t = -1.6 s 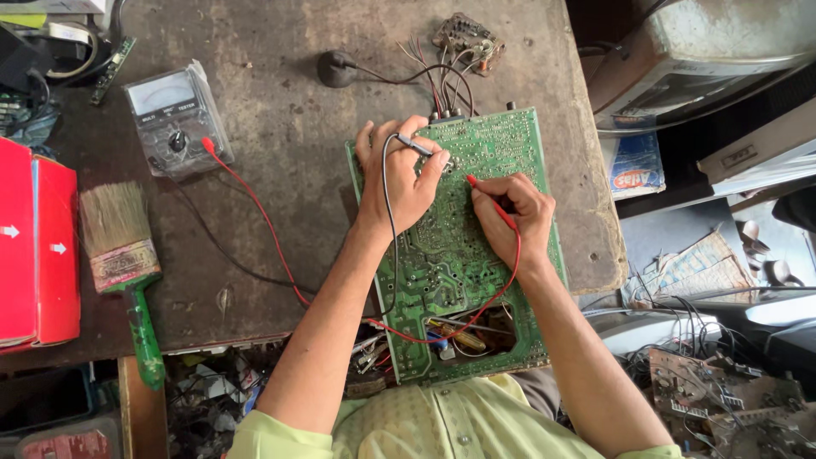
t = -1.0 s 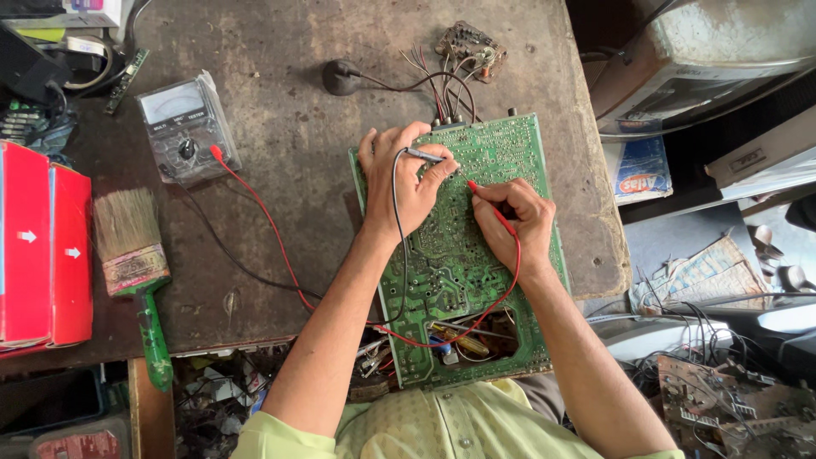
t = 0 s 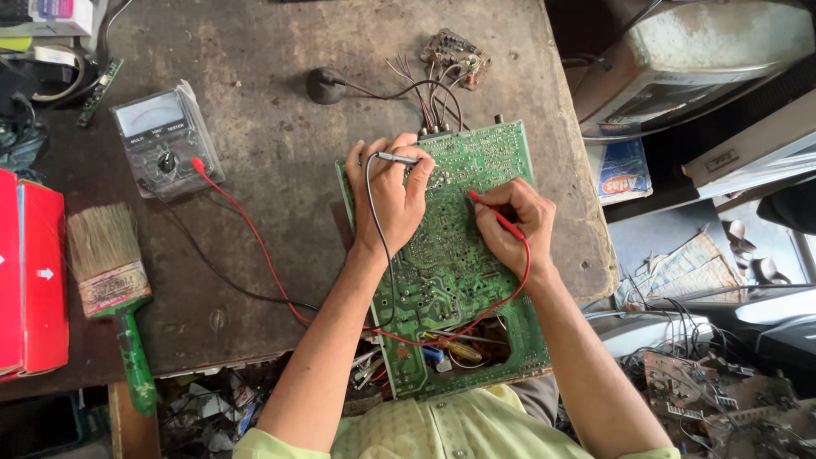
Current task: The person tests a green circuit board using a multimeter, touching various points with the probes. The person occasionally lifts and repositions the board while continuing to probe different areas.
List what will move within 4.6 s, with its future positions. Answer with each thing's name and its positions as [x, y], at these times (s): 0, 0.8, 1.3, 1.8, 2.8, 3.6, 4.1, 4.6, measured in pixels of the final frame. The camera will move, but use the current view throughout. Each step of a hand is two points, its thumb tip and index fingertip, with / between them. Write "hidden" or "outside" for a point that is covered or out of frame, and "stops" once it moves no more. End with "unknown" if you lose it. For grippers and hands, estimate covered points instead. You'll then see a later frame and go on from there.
red multimeter probe: [498, 217] [486, 217] [516, 179] [510, 178] [512, 174] [508, 186] [507, 195] [503, 196]
right hand: [484, 202]/[486, 198] [473, 198]/[478, 197] [492, 172]/[502, 164] [488, 174]/[502, 168] [488, 170]/[502, 163] [487, 180]/[499, 178] [484, 185]/[496, 184] [480, 186]/[490, 187]

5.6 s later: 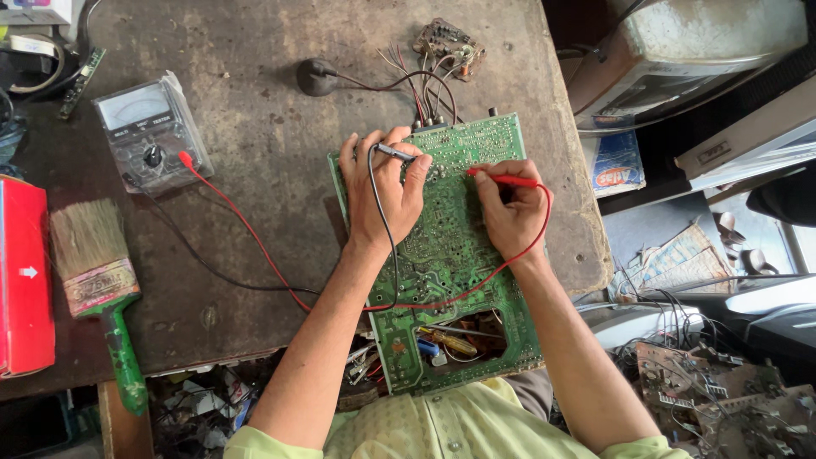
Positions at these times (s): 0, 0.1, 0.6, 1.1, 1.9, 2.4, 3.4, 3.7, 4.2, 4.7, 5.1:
red multimeter probe: [504, 179] [492, 191] [495, 190] [497, 183] [505, 192] [496, 205] [483, 203] stops
gray-black multimeter probe: [396, 153] [397, 153] [397, 153] [396, 153] [414, 166] [412, 162] [420, 154] [412, 150] [411, 148] [422, 143] [413, 144]
left hand: [427, 159]/[414, 156] [427, 158]/[415, 156] [427, 158]/[414, 156] [426, 158]/[414, 156] [441, 172]/[428, 165] [439, 169]/[426, 163] [442, 160]/[433, 156] [436, 161]/[431, 159] [437, 160]/[430, 157] [445, 154]/[436, 150] [439, 155]/[428, 153]
right hand: [476, 179]/[486, 177] [473, 181]/[484, 180] [474, 182]/[483, 182] [474, 179]/[484, 179] [472, 180]/[490, 185] [468, 188]/[472, 178] [464, 191]/[465, 181] stops

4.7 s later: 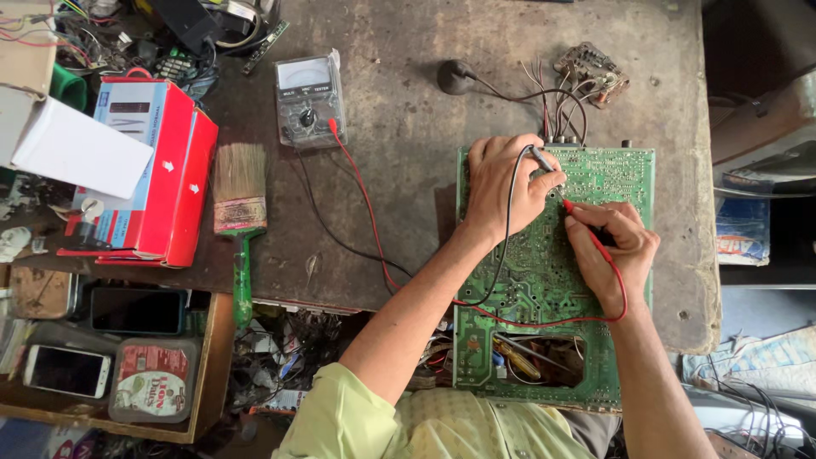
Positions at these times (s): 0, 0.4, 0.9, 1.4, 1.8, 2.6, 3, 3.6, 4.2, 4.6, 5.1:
gray-black multimeter probe: [542, 161] [533, 160] [518, 149] [521, 153] [521, 154] [525, 157] [520, 149] [522, 157] [530, 161] [516, 152] [514, 153]
left hand: [563, 177]/[554, 171] [557, 176]/[546, 172] [544, 169]/[534, 163] [547, 175]/[533, 169] [546, 176]/[532, 170] [550, 176]/[538, 170] [552, 166]/[539, 163] [551, 176]/[538, 169] [555, 182]/[543, 177] [548, 170]/[537, 164] [545, 170]/[534, 164]

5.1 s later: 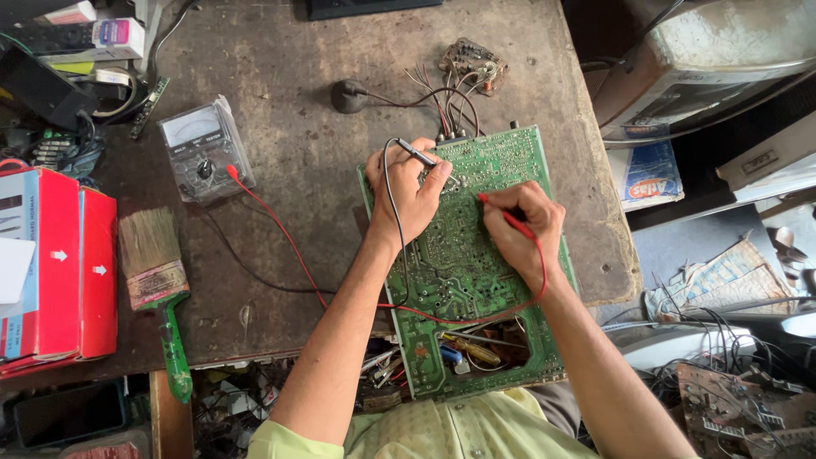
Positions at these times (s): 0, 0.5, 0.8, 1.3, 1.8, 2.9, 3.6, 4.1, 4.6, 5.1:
gray-black multimeter probe: [417, 154] [418, 154] [417, 154] [411, 158] [413, 162] [415, 163] [428, 169] stops
left hand: [448, 164]/[439, 160] [455, 161]/[444, 158] [457, 159]/[445, 154] [448, 165]/[438, 163] [444, 175]/[435, 173] [445, 175]/[436, 173] [459, 182]/[449, 176] stops
right hand: [490, 201]/[491, 195] [490, 200]/[488, 191] [484, 200]/[483, 193] [488, 214]/[489, 207] [494, 218]/[495, 212] [492, 217]/[492, 211] [501, 204]/[503, 202] [492, 211]/[491, 203] [489, 216]/[487, 206] [490, 220]/[485, 213]

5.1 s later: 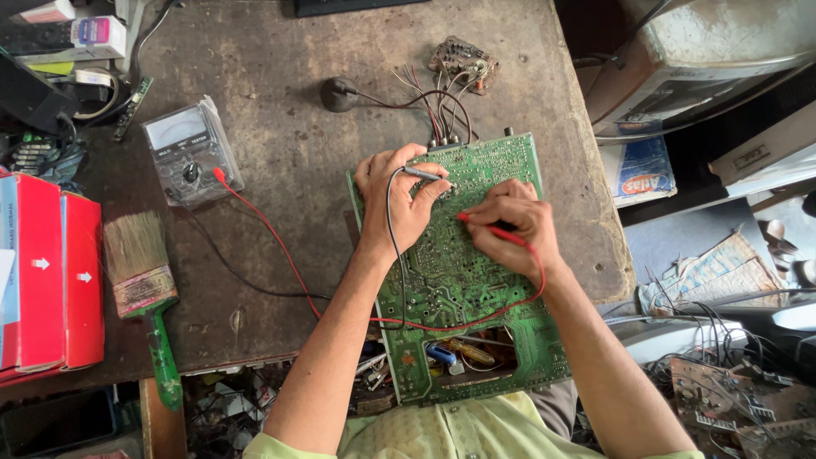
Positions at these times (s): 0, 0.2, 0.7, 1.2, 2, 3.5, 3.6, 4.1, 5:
red multimeter probe: [493, 231] [504, 218] [499, 220] [501, 220] [498, 222] [491, 219] [494, 223] [500, 213] [503, 206]
gray-black multimeter probe: [423, 173] [423, 174] [428, 172] [432, 171] [424, 171] [426, 168] [416, 163] [410, 159] [420, 165]
left hand: [450, 187]/[441, 176] [449, 186]/[441, 176] [451, 182]/[444, 172] [452, 181]/[445, 172] [450, 183]/[441, 174] [451, 179]/[439, 171] [445, 171]/[436, 167] [442, 170]/[431, 168] [447, 175]/[438, 173]
right hand: [483, 222]/[478, 215] [485, 209]/[485, 201] [482, 216]/[479, 204] [485, 216]/[480, 205] [480, 216]/[478, 206] [473, 216]/[469, 201] [476, 220]/[473, 210] [479, 204]/[478, 199] [482, 196]/[482, 188]

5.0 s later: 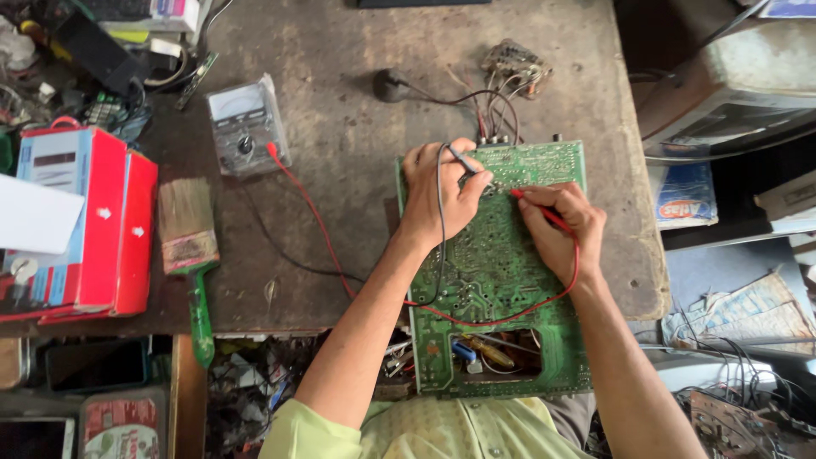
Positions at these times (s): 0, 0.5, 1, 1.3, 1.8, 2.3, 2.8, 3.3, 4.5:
red multimeter probe: [543, 212] [554, 221] [550, 219] [549, 219] [543, 221] [629, 300] [557, 383] [460, 430] hidden
gray-black multimeter probe: [464, 162] [466, 166] [466, 167] [467, 170] [476, 168] [357, 192] [261, 264] [271, 274] [300, 286]
left hand: [490, 175]/[481, 172] [495, 181]/[487, 175] [496, 179]/[488, 173] [496, 181]/[490, 173] [499, 177]/[491, 170] [393, 184]/[391, 175] [281, 252]/[285, 249] [294, 265]/[295, 263] [319, 268]/[317, 273]
right hand: [523, 200]/[523, 191] [532, 205]/[533, 203] [527, 204]/[529, 200] [525, 206]/[525, 201] [524, 212]/[520, 200] [619, 273]/[605, 269] [546, 380]/[539, 363] [433, 411]/[437, 407] outside

